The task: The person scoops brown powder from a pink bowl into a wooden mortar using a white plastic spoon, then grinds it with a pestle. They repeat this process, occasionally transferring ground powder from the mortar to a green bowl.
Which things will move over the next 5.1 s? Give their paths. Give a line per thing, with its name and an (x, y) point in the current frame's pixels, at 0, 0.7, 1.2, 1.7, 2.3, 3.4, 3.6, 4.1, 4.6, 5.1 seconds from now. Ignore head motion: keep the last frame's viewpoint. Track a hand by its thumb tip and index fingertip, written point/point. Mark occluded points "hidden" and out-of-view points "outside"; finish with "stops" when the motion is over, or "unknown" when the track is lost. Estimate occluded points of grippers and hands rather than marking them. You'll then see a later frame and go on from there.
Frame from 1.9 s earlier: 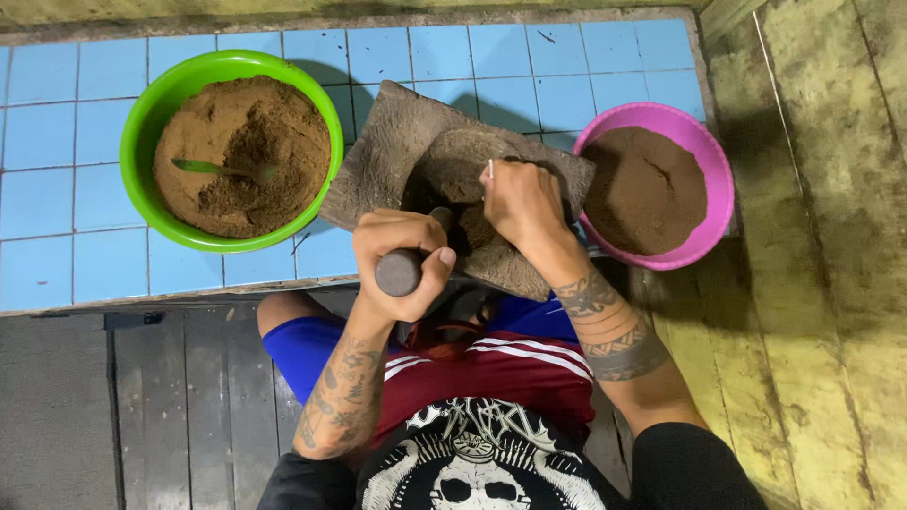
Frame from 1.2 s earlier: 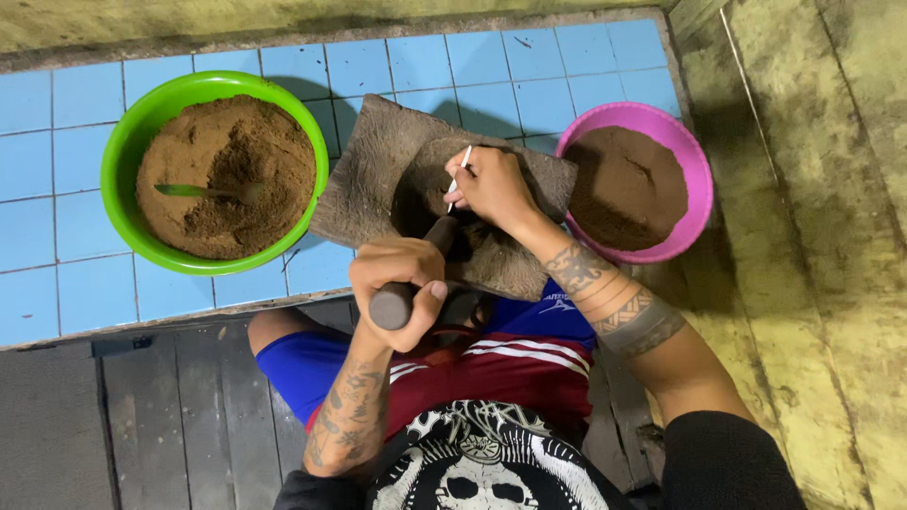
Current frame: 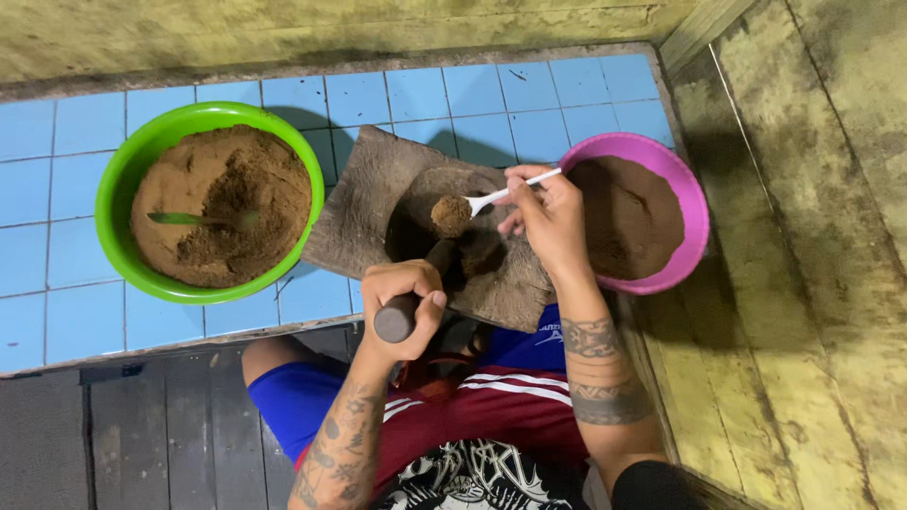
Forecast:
white plastic spoon: (503, 193) (632, 177) (685, 216) (675, 224) (676, 219) (688, 217) (660, 225) (641, 238) (634, 234) (641, 241)
right hand: (512, 181)/(509, 172) (660, 172)/(657, 166) (708, 219)/(703, 213) (691, 228)/(691, 220) (691, 226)/(691, 217) (705, 229)/(704, 220) (669, 244)/(673, 232) (642, 255)/(644, 240) (640, 254)/(643, 240) (646, 259)/(650, 245)

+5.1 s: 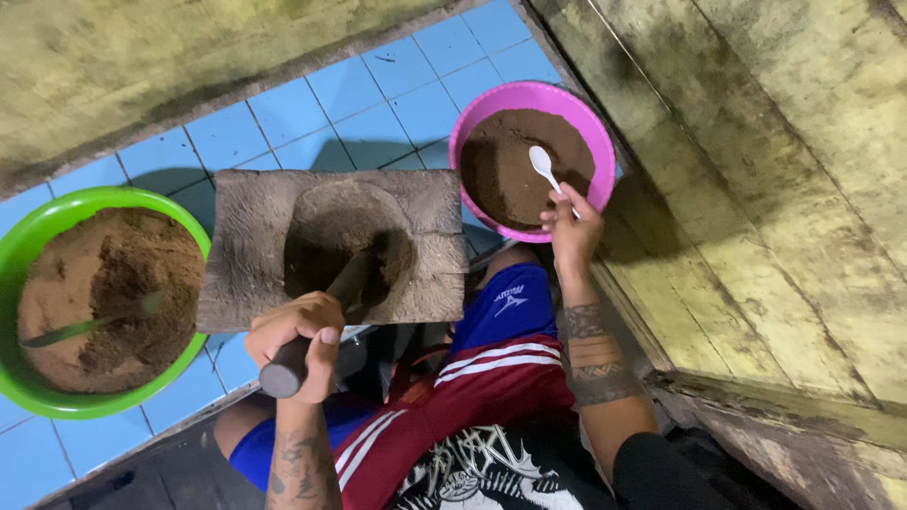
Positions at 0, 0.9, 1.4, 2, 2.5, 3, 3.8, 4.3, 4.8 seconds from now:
white plastic spoon: (553, 181) (543, 177) (536, 181) (546, 147) (344, 231) (355, 232) (344, 245) (376, 248) (355, 229)
dark wooden pestle: (327, 310) (329, 311) (328, 310) (321, 311) (316, 315) (317, 310) (254, 362) (287, 356) (280, 360)
left hand: (334, 321)/(329, 351) (332, 321)/(329, 354) (332, 322)/(329, 352) (333, 320)/(332, 348) (342, 312)/(336, 336) (338, 309)/(335, 337) (280, 360)/(282, 402) (330, 339)/(318, 382) (317, 359)/(302, 402)
right hand: (563, 197)/(563, 183) (556, 195)/(549, 183) (554, 196)/(547, 183) (560, 173)/(559, 156) (363, 231)/(350, 226) (368, 232)/(356, 219) (354, 245)/(339, 248) (369, 229)/(375, 250) (353, 217)/(348, 222)

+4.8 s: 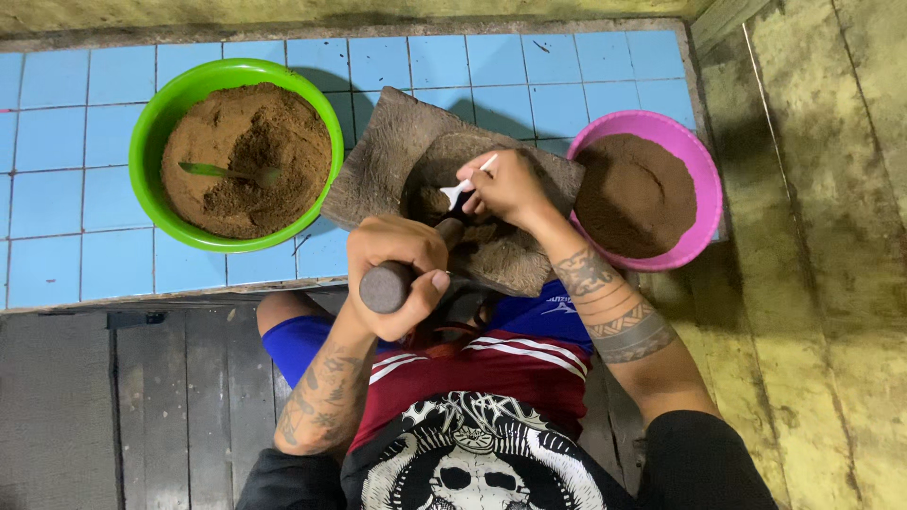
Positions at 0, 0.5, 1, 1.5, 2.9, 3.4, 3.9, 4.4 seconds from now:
white plastic spoon: (466, 184) (541, 166) (710, 186) (707, 189) (492, 202) (499, 180) (469, 195) (510, 174)
dark wooden pestle: (419, 255) (426, 240) (414, 244) (422, 239) (408, 230) (403, 243) (406, 251) (408, 248)
left hand: (452, 266)/(419, 297) (450, 243)/(433, 268) (444, 256)/(424, 278) (451, 249)/(430, 271) (433, 232)/(418, 266) (424, 248)/(402, 281) (429, 260)/(408, 295) (423, 259)/(404, 289)
right hand: (471, 173)/(462, 176) (560, 157)/(545, 153) (730, 194)/(725, 183) (712, 206)/(719, 186) (507, 200)/(491, 203) (509, 194)/(491, 196) (461, 192)/(453, 196) (528, 166)/(513, 163)

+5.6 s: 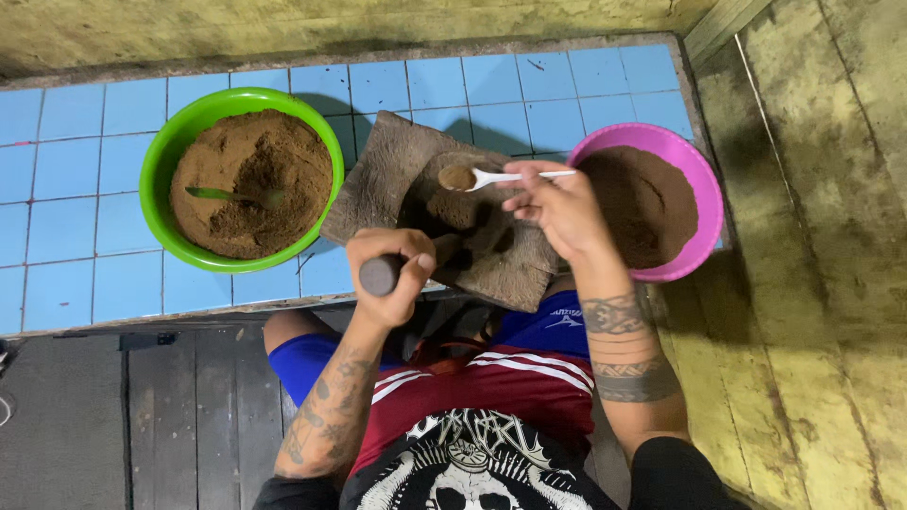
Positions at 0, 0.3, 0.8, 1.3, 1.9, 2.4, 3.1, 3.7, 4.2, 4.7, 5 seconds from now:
white plastic spoon: (505, 177) (630, 183) (693, 174) (473, 191) (484, 194) stops
dark wooden pestle: (414, 259) (419, 253) (430, 258) (423, 248) (476, 262) stops
metal spoon: (232, 195) (232, 195) (232, 195) (232, 195) (232, 195) (232, 195) (233, 207) (212, 223) (229, 226) (248, 213) (242, 213)
left hand: (431, 246)/(412, 282) (434, 235)/(421, 275) (450, 263)/(429, 286) (436, 236)/(418, 269) (536, 285)/(510, 280) (228, 194)/(160, 187) (224, 190)/(231, 190) (197, 215)/(205, 221) (221, 211)/(230, 225) (216, 205)/(229, 206) (207, 208)/(219, 208)
right hand: (524, 172)/(509, 168) (654, 190)/(641, 174) (701, 185)/(697, 173) (478, 192)/(470, 188) (486, 190)/(479, 190) stops

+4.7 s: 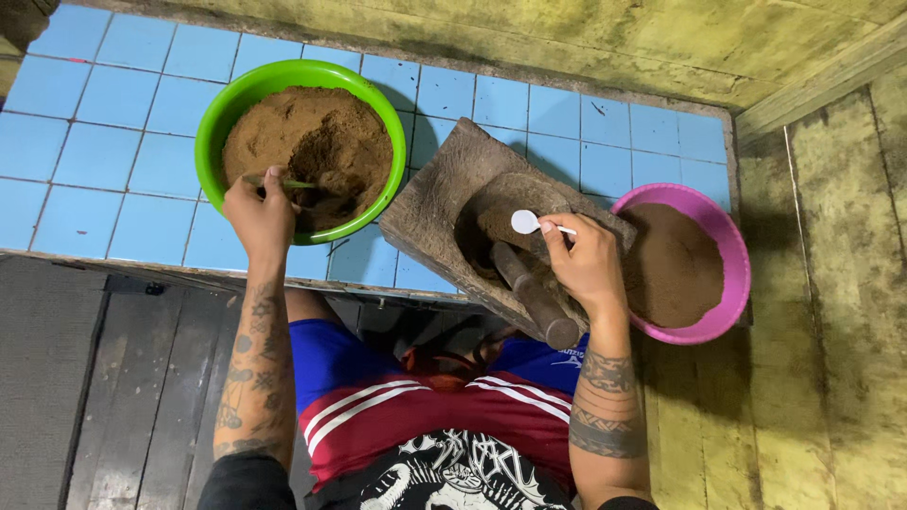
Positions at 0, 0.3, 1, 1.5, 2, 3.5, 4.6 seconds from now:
white plastic spoon: (543, 225) (542, 224) (543, 223) (544, 223) (544, 222) (570, 221) (559, 220)
metal spoon: (295, 184) (289, 183) (282, 181) (298, 146) (457, 178) (456, 187) (458, 188)
left hand: (267, 169)/(278, 173) (257, 170)/(268, 172) (248, 167)/(261, 170) (264, 125)/(277, 130) (437, 152)/(441, 157) (433, 161)/(441, 165) (438, 161)/(446, 165)
right hand: (545, 225)/(540, 223) (546, 223)/(540, 222) (544, 222)/(540, 222) (546, 222)/(540, 220) (545, 222)/(542, 220) (595, 220)/(580, 215) (579, 221)/(566, 216)

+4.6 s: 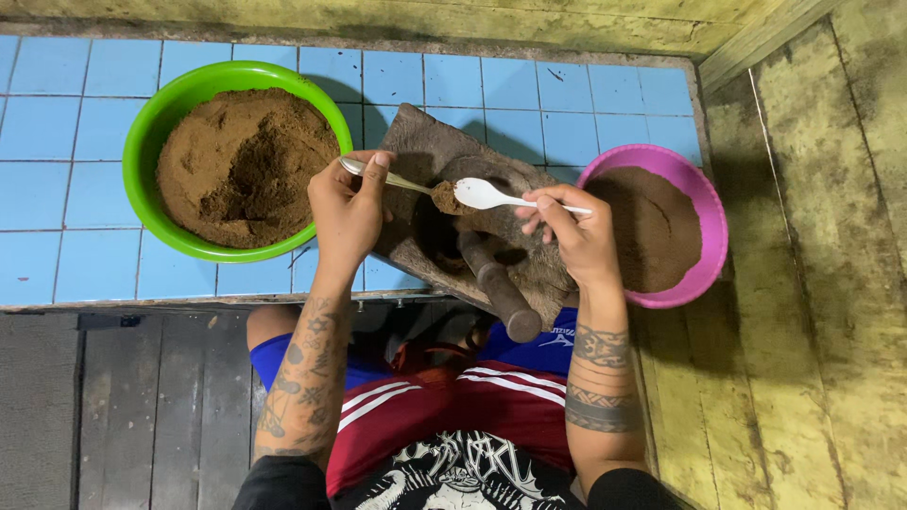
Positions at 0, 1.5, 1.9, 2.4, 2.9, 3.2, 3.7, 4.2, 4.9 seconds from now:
white plastic spoon: (520, 201) (517, 212) (505, 208) (508, 207) (534, 187) (542, 184) (550, 179) stops
metal spoon: (407, 183) (408, 187) (407, 188) (407, 186) (422, 178) (434, 182) (301, 138) (175, 208) (242, 169)
left hand: (380, 156)/(390, 159) (386, 167)/(397, 165) (381, 159)/(391, 159) (377, 154)/(387, 158) (390, 166)/(400, 166) (409, 195)/(419, 183) (246, 143)/(261, 139) (139, 201)/(154, 205) (239, 155)/(245, 183)
right hand: (540, 200)/(527, 196) (536, 205)/(527, 208) (528, 207)/(513, 206) (534, 205)/(519, 205) (562, 190)/(550, 184) (570, 187)/(558, 180) (576, 180)/(564, 175) stops

